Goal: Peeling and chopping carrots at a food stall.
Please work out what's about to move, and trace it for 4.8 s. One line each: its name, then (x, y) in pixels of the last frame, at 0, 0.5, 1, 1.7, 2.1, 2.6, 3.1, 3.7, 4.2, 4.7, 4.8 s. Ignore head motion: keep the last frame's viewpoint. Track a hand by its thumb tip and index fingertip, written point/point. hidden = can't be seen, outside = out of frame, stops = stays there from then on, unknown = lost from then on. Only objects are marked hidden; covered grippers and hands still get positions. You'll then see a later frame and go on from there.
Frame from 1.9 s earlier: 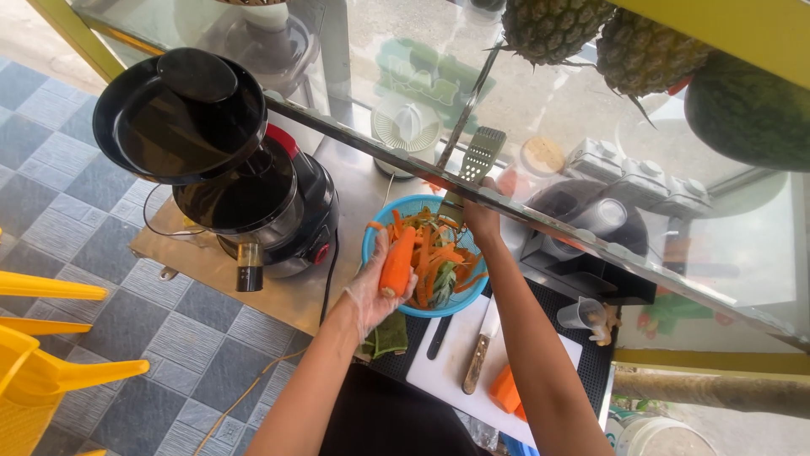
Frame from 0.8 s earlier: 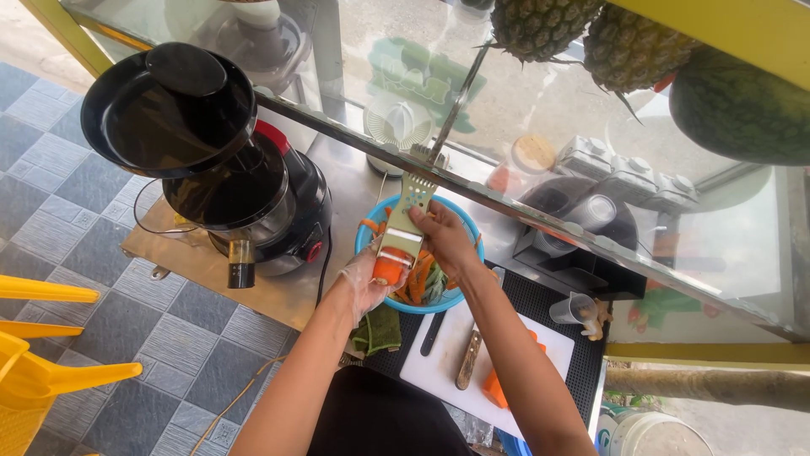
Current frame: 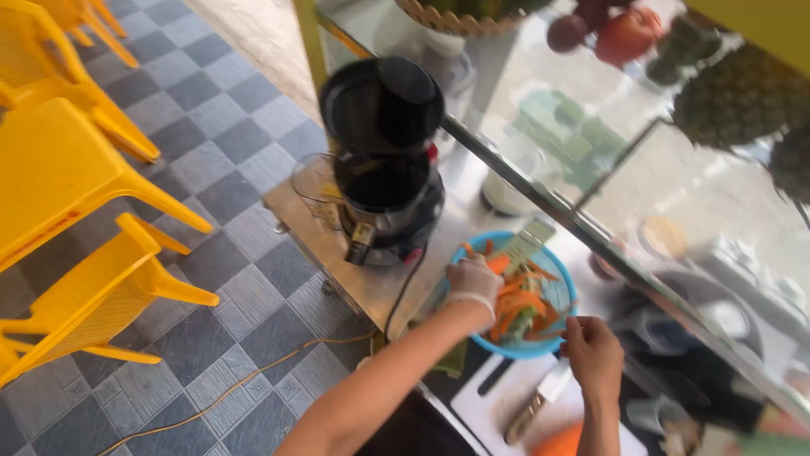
wooden-handled knife: (537, 402) (549, 383) (585, 395) (510, 314) (503, 325) (504, 323) (519, 310) (520, 338) (514, 335) (570, 359) (571, 412)
peeled carrot: (491, 267) (490, 266) (489, 272) (475, 273) (464, 271) (460, 274) (468, 277) (470, 279) (474, 280) (509, 310) (535, 361)
left hand: (488, 285)/(485, 274) (501, 255)/(502, 249) (504, 260)/(504, 261) (487, 255)/(494, 268) (480, 258)/(487, 266) (471, 255)/(485, 268) (483, 262)/(490, 275) (461, 289)/(472, 266) (472, 296)/(478, 273) (514, 340)/(522, 297) (528, 386)/(545, 338)
right hand: (567, 316)/(566, 320) (541, 374)/(562, 379) (587, 377)/(585, 370) (499, 298)/(516, 274) (503, 285)/(500, 268) (497, 285)/(492, 269) (521, 280)/(515, 266) (506, 285)/(493, 271) (508, 285)/(503, 272) (563, 341)/(554, 325) (559, 395)/(560, 383)

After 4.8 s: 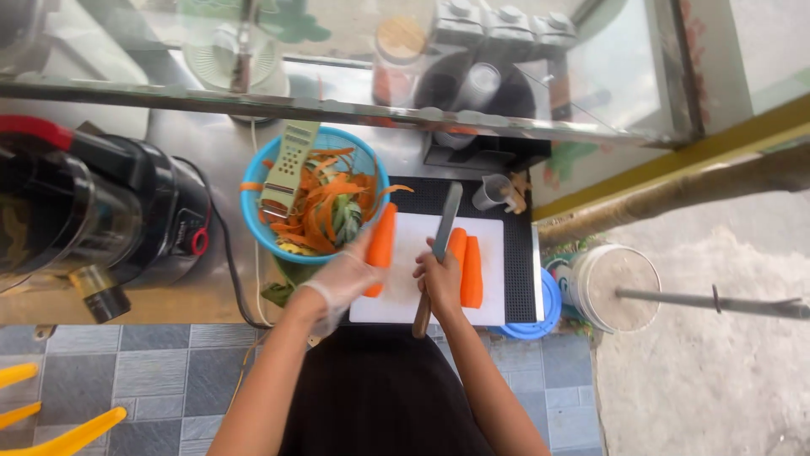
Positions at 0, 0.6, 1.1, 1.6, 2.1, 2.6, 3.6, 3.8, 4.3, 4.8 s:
wooden-handled knife: (437, 258) (416, 281) (409, 285) (406, 279) (414, 278) (409, 279) (409, 271) (406, 269) (400, 263) (402, 278)
peeled carrot: (378, 250) (398, 286) (387, 285) (383, 286) (388, 282) (388, 282) (393, 271) stops
left hand: (385, 276)/(374, 223) (377, 298)/(390, 270) (377, 307)/(384, 274) (374, 277)/(374, 273) (383, 302)/(384, 272) (372, 293)/(385, 270) (390, 288)/(392, 261) (384, 286)/(392, 263) (380, 279)/(384, 262) (399, 287)/(385, 269)
right hand: (425, 251)/(423, 240) (414, 297)/(424, 301) (405, 304)/(410, 307) (404, 299)/(411, 304) (410, 296)/(416, 302) (405, 296)/(413, 297) (404, 292)/(412, 295) (402, 289)/(412, 288) (400, 293)/(407, 291) (401, 298)/(408, 302)

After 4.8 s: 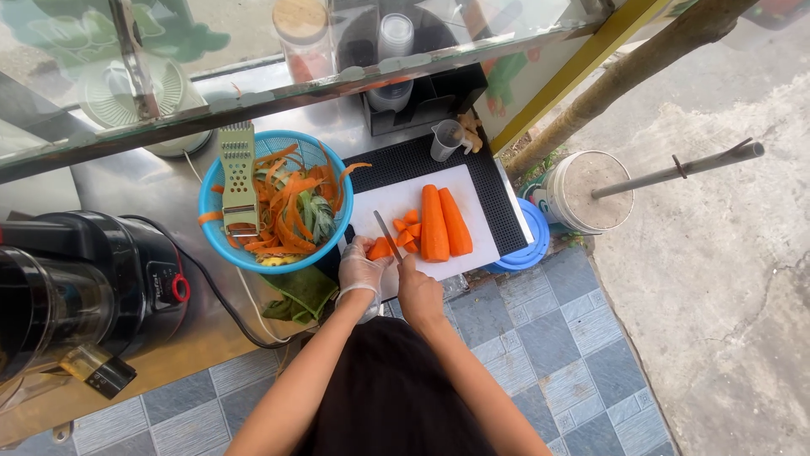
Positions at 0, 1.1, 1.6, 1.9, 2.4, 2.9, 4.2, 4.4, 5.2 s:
wooden-handled knife: (395, 250) (388, 242) (392, 247) (391, 250) (405, 241) (388, 258) (401, 239) (429, 233) (484, 246)
peeled carrot: (378, 248) (377, 251) (380, 244) (379, 246) (382, 255) (378, 251) (385, 234) (393, 237) hidden
left hand: (395, 259)/(376, 248) (380, 260)/(375, 246) (386, 257)/(376, 248) (385, 254)/(374, 237) (382, 256)/(378, 242) (383, 263)/(372, 247) (392, 254)/(384, 237) (389, 245)/(391, 233) (433, 231)/(413, 211)
right hand: (400, 269)/(409, 270) (395, 261)/(405, 258) (400, 272)/(407, 272) (397, 268)/(406, 265) (408, 259)/(418, 258) (404, 290)/(405, 281) (407, 263)/(416, 263) (431, 256)/(439, 258) (472, 247)/(478, 255)

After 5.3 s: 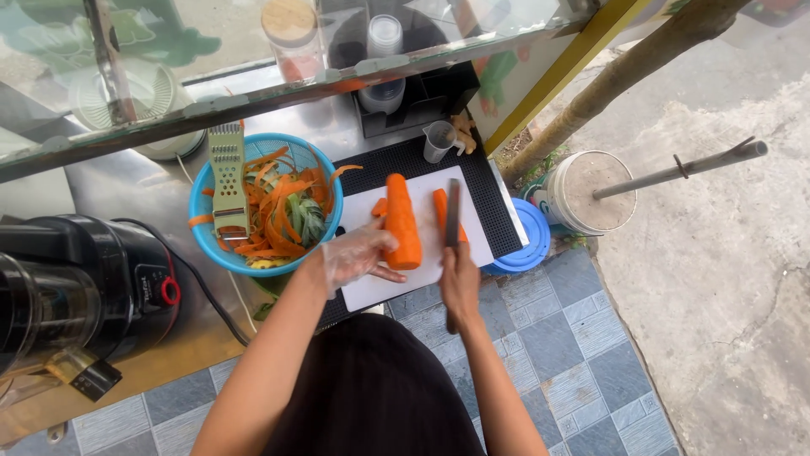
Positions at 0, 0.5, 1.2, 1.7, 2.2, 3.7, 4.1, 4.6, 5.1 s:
wooden-handled knife: (452, 247) (389, 236) (401, 246) (398, 247) (400, 242) (393, 249) (394, 252) (392, 253) (399, 247)
thick peeled carrot: (401, 223) (363, 253) (382, 256) (381, 254) (384, 251) (383, 252) (383, 261) (382, 260) (367, 248)
left hand: (399, 244)/(394, 217) (374, 279)/(362, 243) (371, 287)/(369, 243) (355, 274)/(373, 238) (375, 286)/(370, 242) (388, 282)/(369, 240) (382, 282)/(371, 238) (378, 285)/(373, 242) (375, 270)/(361, 232)
right hand: (446, 250)/(446, 256) (390, 253)/(399, 254) (403, 269)/(412, 270) (408, 270)/(416, 268) (406, 268)/(414, 268) (406, 281)/(409, 276) (401, 278)/(408, 275) (407, 285)/(408, 276) (401, 268)/(410, 272)

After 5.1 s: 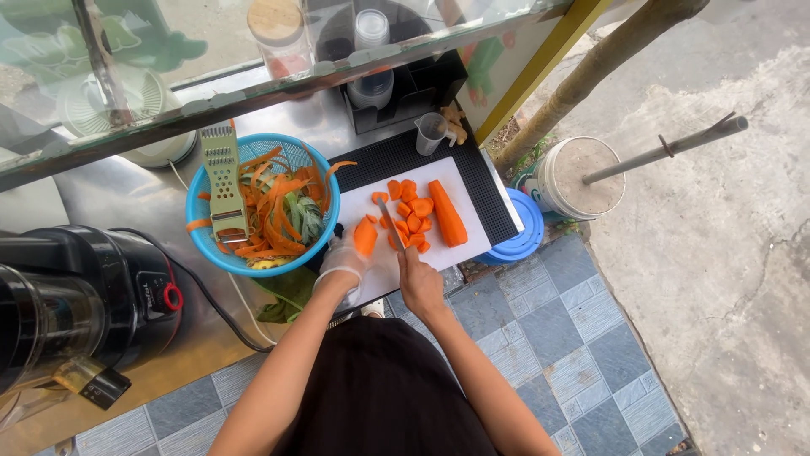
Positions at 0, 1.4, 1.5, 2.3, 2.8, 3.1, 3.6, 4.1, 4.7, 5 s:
wooden-handled knife: (396, 236) (390, 239) (375, 231) (378, 233) (368, 235) (392, 228) (377, 237) stops
left hand: (374, 260)/(357, 223) (376, 260)/(357, 242) (366, 259)/(357, 240) (377, 270)/(356, 248) (372, 260)/(355, 245) (385, 257)/(362, 228) (383, 258)/(371, 225) (369, 249)/(360, 223) stops
right hand: (399, 256)/(409, 259) (397, 266)/(404, 263) (396, 263)/(399, 256) (391, 256)/(399, 252) (387, 265)/(393, 260) (396, 249)/(407, 245) (392, 261)/(401, 262) (394, 267)/(400, 265) (403, 273)/(404, 269) (404, 274)/(405, 268)

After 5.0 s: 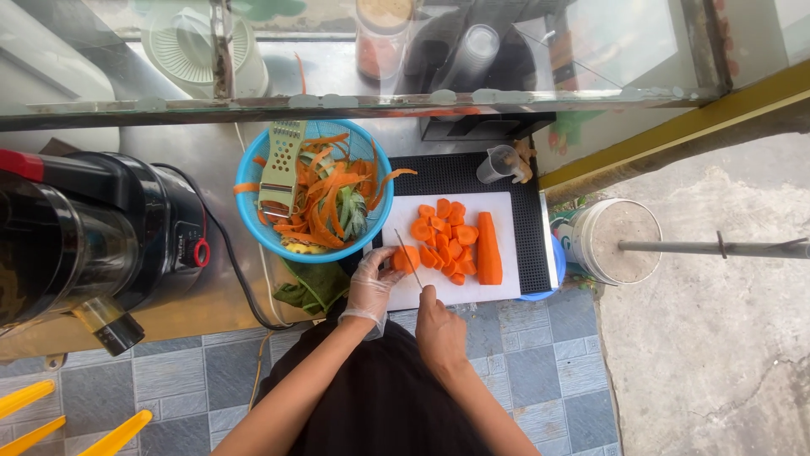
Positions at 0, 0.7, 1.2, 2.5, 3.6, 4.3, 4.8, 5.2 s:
wooden-handled knife: (413, 267) (419, 275) (422, 241) (404, 268) (407, 274) (404, 274) (422, 269) (408, 267)
thick peeled carrot: (405, 260) (405, 260) (400, 270) (395, 273) (398, 275) (401, 278) (408, 269) (398, 268)
left hand: (405, 272)/(399, 250) (417, 280)/(399, 245) (400, 288)/(397, 252) (403, 292)/(383, 265) (402, 289)/(388, 266) (398, 290)/(389, 280) (403, 280)/(405, 259) (400, 275)/(394, 269)
right hand: (427, 309)/(430, 304) (420, 296)/(427, 282) (426, 267)/(433, 249) (421, 299)/(424, 295) (418, 296)/(427, 293) (421, 310)/(423, 298) (430, 291)/(436, 282) (425, 297)/(430, 291)

